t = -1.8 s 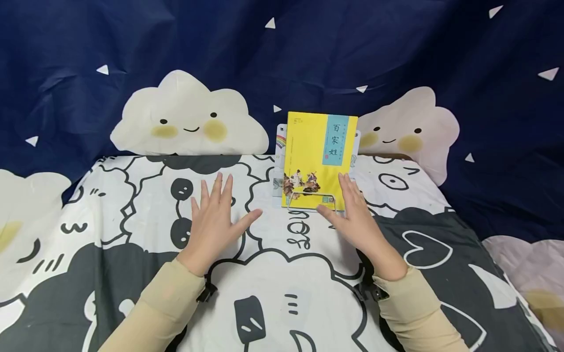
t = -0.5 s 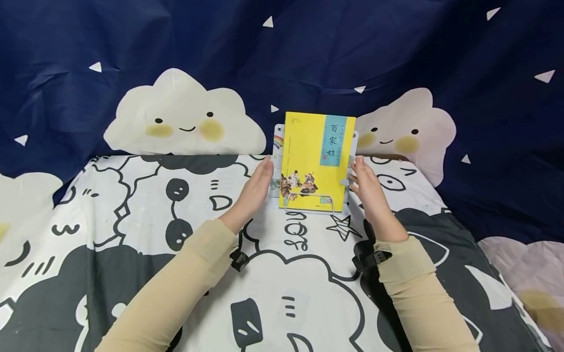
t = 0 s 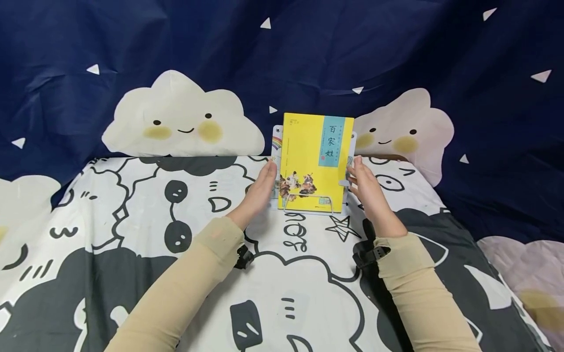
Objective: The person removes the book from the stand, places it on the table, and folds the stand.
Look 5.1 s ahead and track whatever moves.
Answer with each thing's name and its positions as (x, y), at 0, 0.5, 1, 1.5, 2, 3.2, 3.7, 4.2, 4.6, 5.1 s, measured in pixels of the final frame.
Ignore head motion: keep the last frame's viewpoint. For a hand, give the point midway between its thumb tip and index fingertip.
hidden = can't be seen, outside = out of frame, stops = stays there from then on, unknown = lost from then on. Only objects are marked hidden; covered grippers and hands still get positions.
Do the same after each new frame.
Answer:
yellow book: (315, 162) (315, 162) (315, 163) (311, 161) (303, 161) (283, 161) (279, 160) (272, 153) (261, 149) (248, 155)
left hand: (279, 161) (282, 161) (283, 161) (277, 159) (277, 167) (263, 171) (258, 170) (250, 166) (238, 161) (225, 165)

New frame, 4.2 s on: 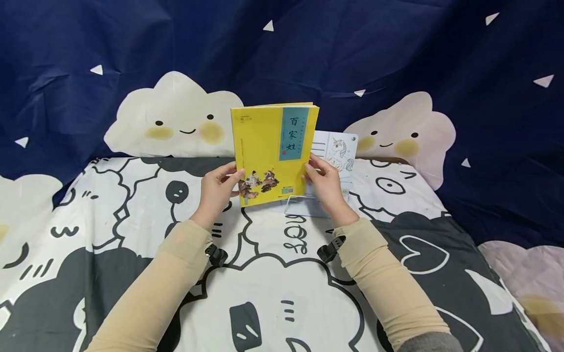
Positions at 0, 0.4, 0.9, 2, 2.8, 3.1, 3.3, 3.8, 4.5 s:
yellow book: (273, 154) (262, 150) (249, 156) (231, 189) (221, 200) (218, 204) (218, 207) (217, 211) (216, 214)
left hand: (251, 167) (239, 162) (226, 166) (204, 189) (195, 197) (194, 200) (193, 201) (193, 205) (195, 209)
right hand: (313, 159) (306, 156) (296, 160) (275, 188) (266, 200) (263, 204) (262, 205) (261, 209) (259, 212)

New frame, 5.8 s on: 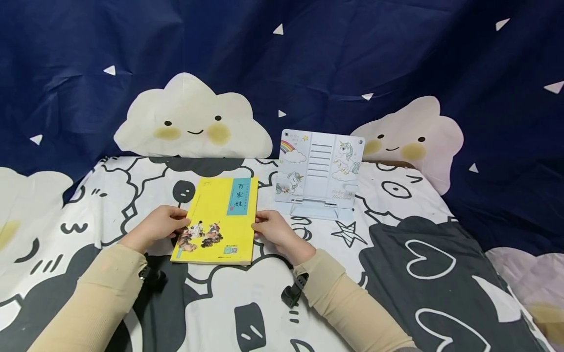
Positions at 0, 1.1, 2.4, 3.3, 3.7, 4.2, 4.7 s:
left hand: (198, 219) (217, 183) (248, 163) (274, 168) (279, 168) unknown
right hand: (257, 220) (286, 193) (352, 176) (377, 179) (373, 182) stops

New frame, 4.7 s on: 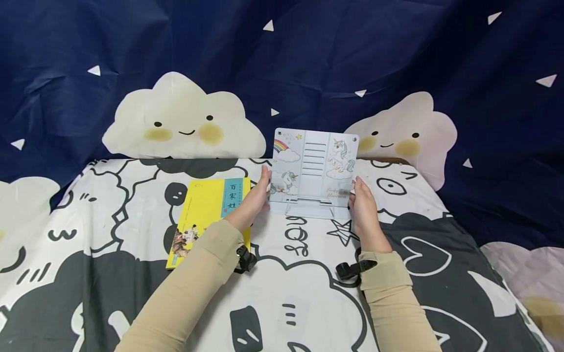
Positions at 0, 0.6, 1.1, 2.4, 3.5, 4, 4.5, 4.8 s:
pale blue unicorn book stand: (313, 173) (315, 173) (318, 175) (320, 179) (324, 181) (328, 183) stops
right hand: (366, 178) (366, 181) (365, 182) (370, 179) (362, 191) (361, 196) stops

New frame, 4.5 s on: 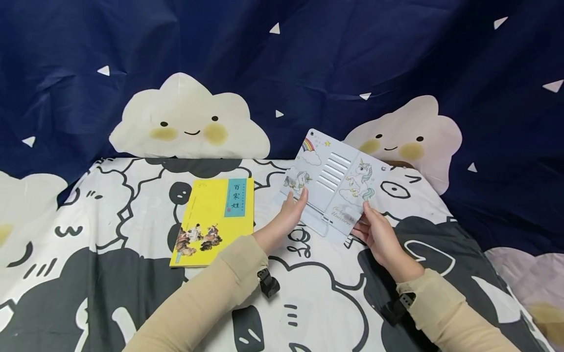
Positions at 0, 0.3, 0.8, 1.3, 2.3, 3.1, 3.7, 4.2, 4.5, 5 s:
pale blue unicorn book stand: (333, 186) (333, 185) (333, 186) (332, 186) (340, 187) (344, 190) (343, 193) stops
left hand: (304, 190) (313, 204) (328, 218) (335, 222) (333, 219) (328, 215) (324, 213) (326, 221) (327, 220) (320, 219)
right hand: (364, 202) (363, 201) (363, 199) (362, 200) (362, 212) (357, 220) (352, 221) (353, 219) (349, 221) (341, 224)

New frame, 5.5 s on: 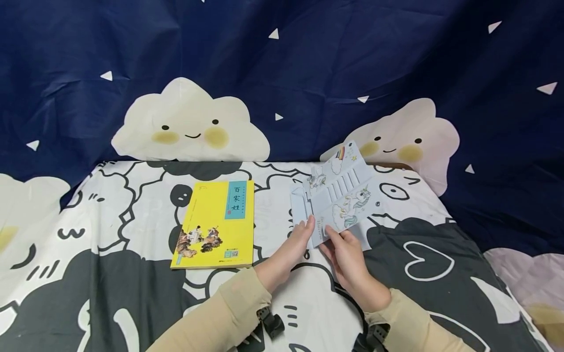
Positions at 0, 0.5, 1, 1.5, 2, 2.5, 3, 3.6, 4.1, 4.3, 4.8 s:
pale blue unicorn book stand: (335, 194) (334, 194) (331, 191) (314, 187) (309, 186) (317, 185) (329, 191) (342, 202) (341, 207) stops
right hand: (332, 225) (342, 217) (351, 205) (322, 214) (317, 216) (336, 198) (361, 192) (386, 206) (392, 219) (392, 223) (392, 233)

